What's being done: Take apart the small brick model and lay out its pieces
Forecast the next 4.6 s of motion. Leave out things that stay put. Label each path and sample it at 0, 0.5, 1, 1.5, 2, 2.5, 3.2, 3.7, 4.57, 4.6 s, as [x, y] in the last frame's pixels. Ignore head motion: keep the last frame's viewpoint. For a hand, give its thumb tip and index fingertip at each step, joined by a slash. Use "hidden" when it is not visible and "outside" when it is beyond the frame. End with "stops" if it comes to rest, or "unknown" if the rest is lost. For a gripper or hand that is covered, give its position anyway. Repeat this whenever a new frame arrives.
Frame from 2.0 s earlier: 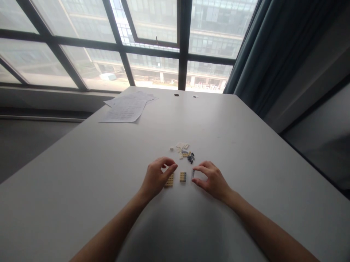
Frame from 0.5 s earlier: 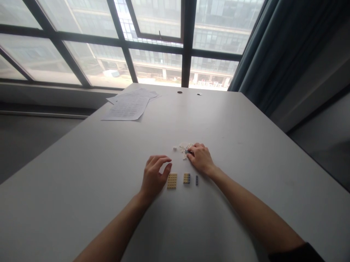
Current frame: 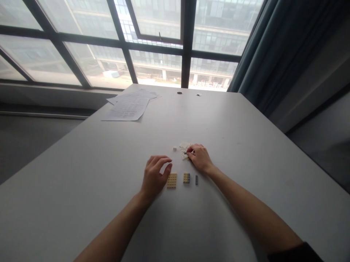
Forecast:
gray wedge plate: [186, 153] [178, 165] [174, 161] [173, 160] [173, 161] [175, 164] [176, 166] [164, 156] [168, 160] [168, 160]
left hand: [170, 164]/[172, 163] [179, 171]/[177, 161] [177, 167]/[173, 159] [173, 165]/[173, 156] [174, 165]/[173, 157] [178, 169]/[174, 161] [177, 171]/[173, 162] [166, 160]/[163, 154] [170, 164]/[167, 156] [173, 166]/[170, 159]
right hand: [189, 153]/[187, 154] [179, 164]/[181, 163] [196, 151]/[196, 150] [195, 161]/[194, 157] [198, 159]/[194, 157] [200, 163]/[197, 162] [195, 161]/[195, 162] [183, 157]/[181, 153] [180, 160]/[180, 156] [182, 161]/[182, 156]

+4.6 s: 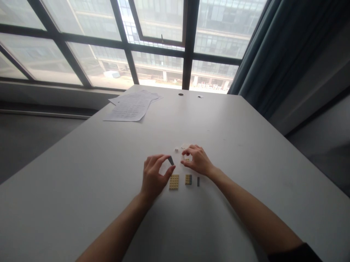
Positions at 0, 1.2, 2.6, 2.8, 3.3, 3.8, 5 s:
gray wedge plate: [171, 161] [201, 202] [199, 199] [199, 199] [200, 199] [204, 184] [201, 180]
white wedge plate: [183, 158] [207, 202] [205, 200] [205, 199] [205, 199] [208, 185] [204, 182]
left hand: [175, 167]/[172, 159] [197, 208]/[200, 202] [190, 195]/[193, 191] [194, 204]/[196, 206] [195, 206]/[196, 207] [195, 203]/[196, 204] [160, 165]/[160, 159]
right hand: [184, 162]/[184, 157] [204, 208]/[204, 197] [202, 205]/[202, 194] [202, 205]/[204, 195] [202, 205]/[201, 195] [206, 189]/[205, 181] [202, 160]/[203, 154]

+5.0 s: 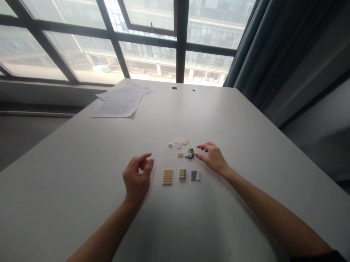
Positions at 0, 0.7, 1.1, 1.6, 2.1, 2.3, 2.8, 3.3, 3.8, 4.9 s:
white wedge plate: [186, 142] [185, 143] [198, 150] [203, 176] [202, 176] [202, 177] [201, 176] [206, 176] [205, 175] [202, 175]
left hand: [152, 161]/[151, 156] [152, 158]/[150, 154] [166, 168]/[169, 164] [195, 193]/[195, 179] [195, 193]/[195, 179] [194, 192]/[195, 179] [194, 192]/[195, 179] [193, 191]/[194, 179] stops
right hand: [196, 155]/[196, 149] [186, 145]/[187, 141] [199, 153]/[199, 148] [204, 180]/[201, 171] [204, 181]/[200, 172] [202, 182]/[200, 172] [200, 180]/[199, 172] [207, 178]/[207, 175] [206, 176]/[205, 173] [203, 179]/[201, 170]

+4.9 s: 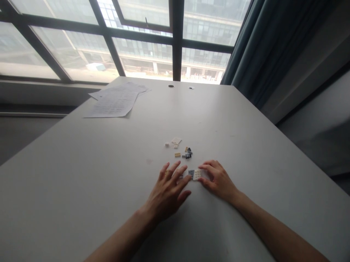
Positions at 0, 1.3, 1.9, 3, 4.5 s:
black square brick: hidden [183, 156] [183, 151] [210, 175] [210, 175]
small gray brick: hidden hidden hidden [184, 156] [181, 196]
left hand: [189, 190]/[191, 178] [169, 148]/[169, 143] [184, 154]/[184, 151] [168, 171]/[168, 168] [175, 194]/[178, 193]
right hand: [200, 178]/[199, 169] [203, 173]/[201, 169] [203, 172]/[201, 169] [202, 173]/[199, 169] [185, 199]/[186, 201]

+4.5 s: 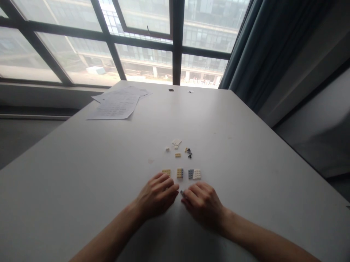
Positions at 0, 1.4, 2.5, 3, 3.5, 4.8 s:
small gray brick: [182, 193] hidden hidden [188, 185] hidden [192, 185]
small gray brick: hidden [190, 154] [204, 177] [201, 182] hidden hidden
left hand: [176, 192]/[179, 191] [186, 197]/[190, 197] [188, 197]/[190, 200] [185, 188]/[184, 187] [188, 194]/[189, 197] [180, 183]/[181, 184]
right hand: [186, 197]/[187, 199] [193, 154]/[190, 156] [205, 176]/[203, 173] [204, 182]/[200, 180] [200, 196]/[194, 193] [195, 193]/[190, 193]

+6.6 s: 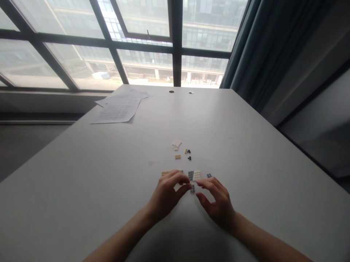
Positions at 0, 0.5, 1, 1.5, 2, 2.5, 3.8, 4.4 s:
small white brick: [190, 183] [183, 190] stops
left hand: [189, 183]/[187, 183] [182, 190]/[183, 194] [181, 189]/[182, 191] [167, 176]/[168, 172] [163, 173]/[165, 171] [164, 174]/[166, 172] stops
right hand: [201, 193]/[197, 184] [192, 201]/[186, 191] [194, 198]/[189, 188] [196, 157]/[192, 151] [190, 151]/[188, 150] [199, 154]/[192, 156] [192, 159]/[190, 159] [191, 161]/[191, 159]

